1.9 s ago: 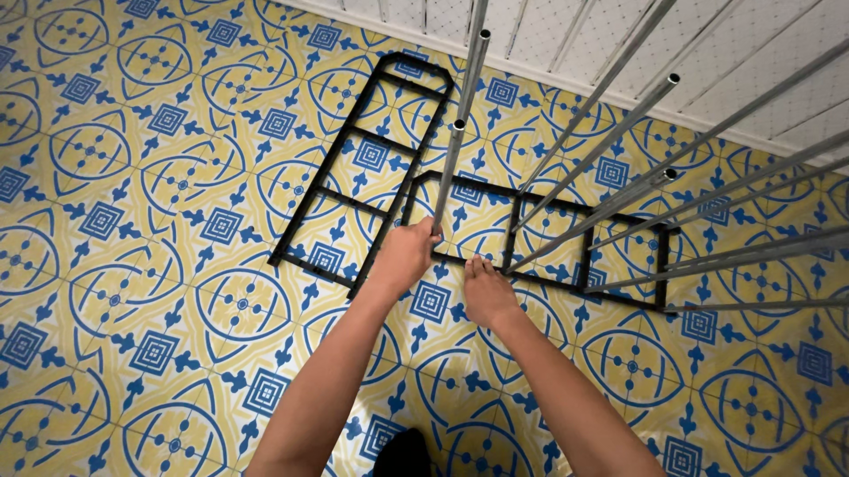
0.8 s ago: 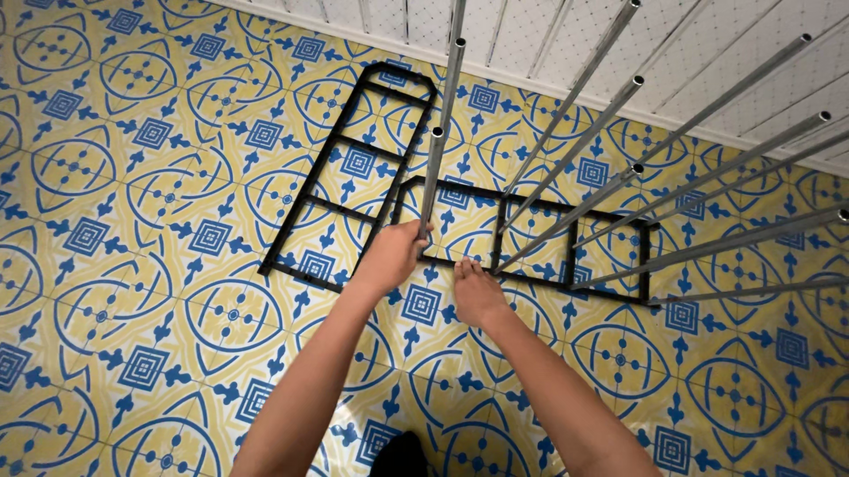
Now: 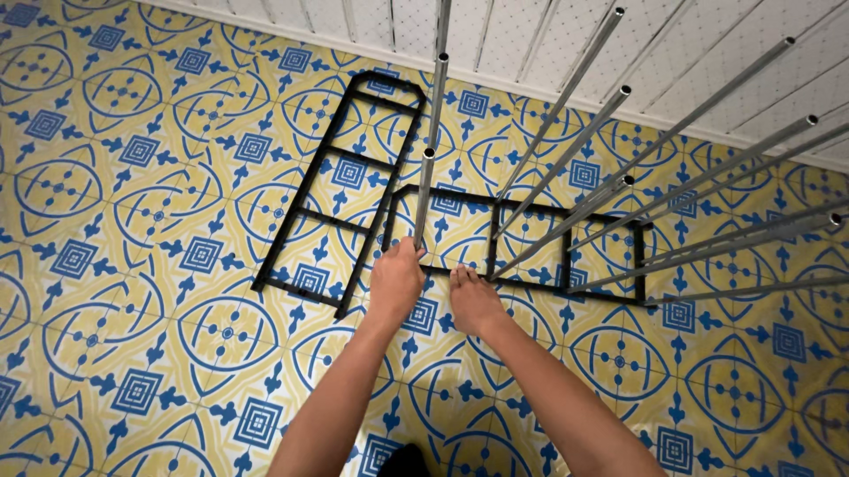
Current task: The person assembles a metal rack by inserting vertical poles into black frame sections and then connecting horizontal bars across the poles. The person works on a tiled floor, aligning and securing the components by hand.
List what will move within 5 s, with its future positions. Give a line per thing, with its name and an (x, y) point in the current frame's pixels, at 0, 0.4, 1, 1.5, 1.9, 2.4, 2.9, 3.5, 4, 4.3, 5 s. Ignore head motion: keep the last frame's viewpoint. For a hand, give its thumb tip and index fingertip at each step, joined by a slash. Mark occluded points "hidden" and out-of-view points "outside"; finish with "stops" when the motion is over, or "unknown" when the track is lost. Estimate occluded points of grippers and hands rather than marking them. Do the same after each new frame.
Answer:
left hand: (419, 250)/(413, 252) (422, 248)/(423, 237) (416, 249)/(418, 246) stops

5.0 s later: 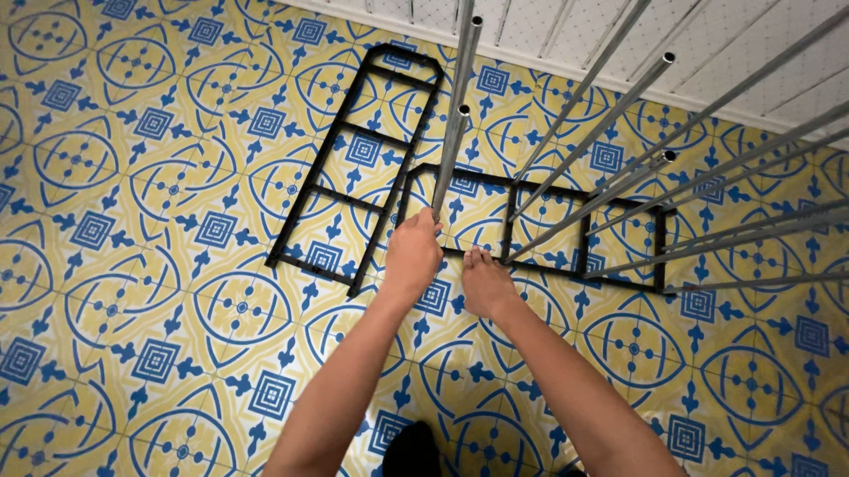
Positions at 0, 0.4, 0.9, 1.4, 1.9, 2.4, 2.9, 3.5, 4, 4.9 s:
left hand: (434, 228)/(432, 223) (437, 226)/(438, 221) (437, 228)/(437, 225) (440, 228)/(437, 224) (438, 227)/(440, 223) (434, 228)/(437, 223) (438, 225)/(442, 215) (433, 223)/(433, 219) (432, 231)/(432, 222) (442, 260)/(429, 241)
right hand: (473, 295)/(470, 251) (476, 295)/(472, 251) (478, 293)/(473, 250) (477, 293)/(474, 249) (477, 295)/(475, 249) (478, 293)/(474, 249) (475, 297)/(474, 250) (471, 293)/(470, 248) (476, 298)/(473, 250) (485, 290)/(482, 271)

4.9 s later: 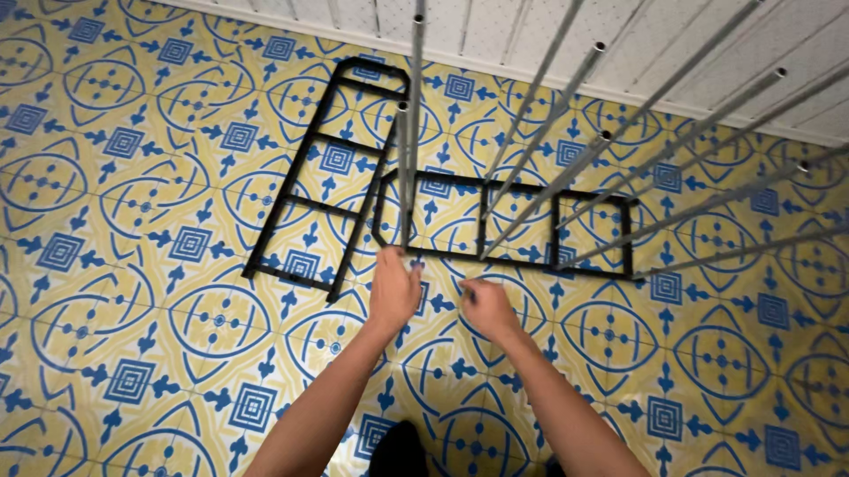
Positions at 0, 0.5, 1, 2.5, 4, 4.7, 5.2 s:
left hand: (418, 268)/(404, 250) (450, 294)/(447, 254) (445, 296)/(441, 252) (443, 294)/(440, 252) (435, 282)/(441, 252) (436, 280)/(440, 250) (431, 275)/(437, 248)
right hand: (464, 295)/(460, 277) (501, 246)/(497, 236) (507, 255)/(498, 241) (502, 250)/(498, 235) (503, 248)/(497, 242) (500, 245)/(499, 236) (546, 302)/(544, 278)

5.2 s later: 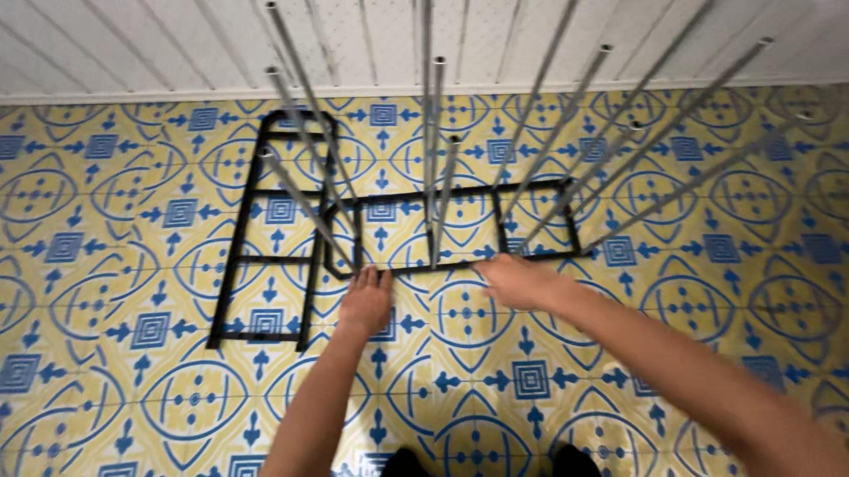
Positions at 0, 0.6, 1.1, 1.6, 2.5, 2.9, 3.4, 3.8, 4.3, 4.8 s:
black rack frame with upright metal poles: (458, 205) (465, 197) (469, 189) (470, 191) stops
left hand: (383, 296)/(384, 269) (464, 287)/(469, 263) (481, 288)/(469, 256) (470, 282)/(466, 257) (472, 282)/(471, 256) (473, 283)/(471, 256) (473, 285)/(470, 258) (487, 287)/(483, 257) stops
right hand: (485, 294)/(481, 273) (532, 244)/(535, 214) (525, 231)/(521, 227) (523, 234)/(520, 230) (528, 237)/(521, 236) (528, 236)/(523, 230) (552, 263)/(555, 256) (591, 230)/(591, 216) (593, 244)/(589, 239) (592, 246)/(588, 242)

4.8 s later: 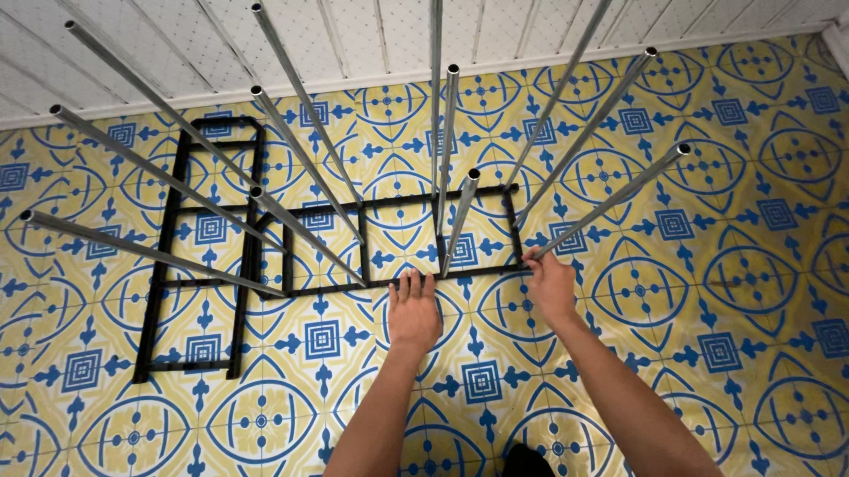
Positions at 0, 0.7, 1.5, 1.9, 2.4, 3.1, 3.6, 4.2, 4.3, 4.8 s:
black rack frame with upright metal poles: (402, 212) (404, 215) (401, 212) (398, 214) (394, 216) (391, 219) (391, 219) (408, 225) (412, 224) (438, 205)
left hand: (430, 306)/(427, 272) (430, 308)/(428, 276) (427, 307)/(427, 276) (429, 310)/(427, 278) (427, 309)/(424, 278) (415, 303)/(413, 287) (289, 357)/(288, 341) (270, 299)/(271, 292) (282, 302)/(281, 295) (290, 273)/(259, 237)
right hand: (534, 258)/(529, 254) (531, 264)/(526, 262) (529, 262)/(526, 257) (534, 261)/(528, 256) (531, 261)/(527, 253) (473, 294)/(479, 279) (387, 302)/(392, 265) (382, 270)/(383, 269) (390, 267)/(389, 264) (442, 258)/(436, 256)

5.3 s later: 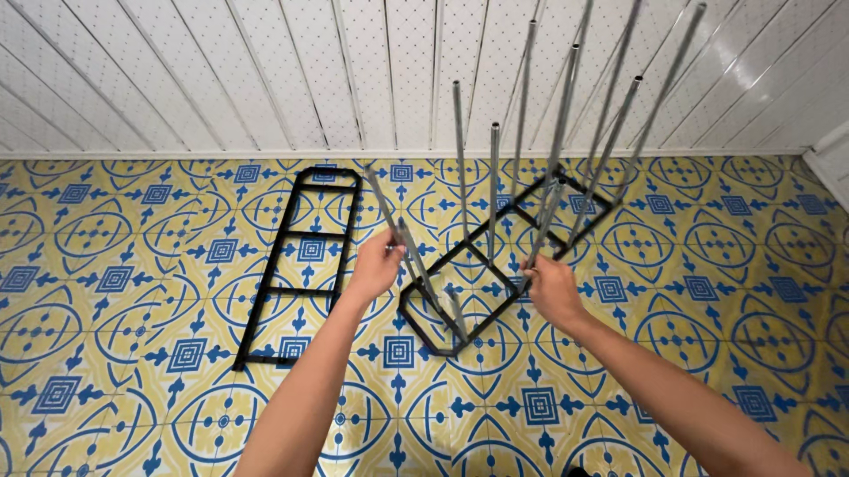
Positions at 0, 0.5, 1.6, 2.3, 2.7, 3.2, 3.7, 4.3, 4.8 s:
black rack frame with upright metal poles: (511, 223) (485, 240) (459, 259) (457, 242) (456, 233) (460, 236) (473, 231) (486, 229) (470, 238)
left hand: (404, 249)/(404, 238) (421, 270)/(429, 245) (416, 237)/(419, 236) (434, 237)/(432, 233) (454, 231)/(447, 227) (467, 233)/(457, 227) (411, 212)/(402, 191) (440, 226)/(433, 221) (434, 247)/(427, 242)
right hand: (530, 267)/(524, 265) (544, 254)/(537, 251) (529, 341)/(508, 281) (533, 287)/(540, 288) (553, 292)/(563, 272) (521, 293)/(526, 297) (554, 282)/(561, 301) (601, 240)/(604, 258) (588, 241)/(593, 260)

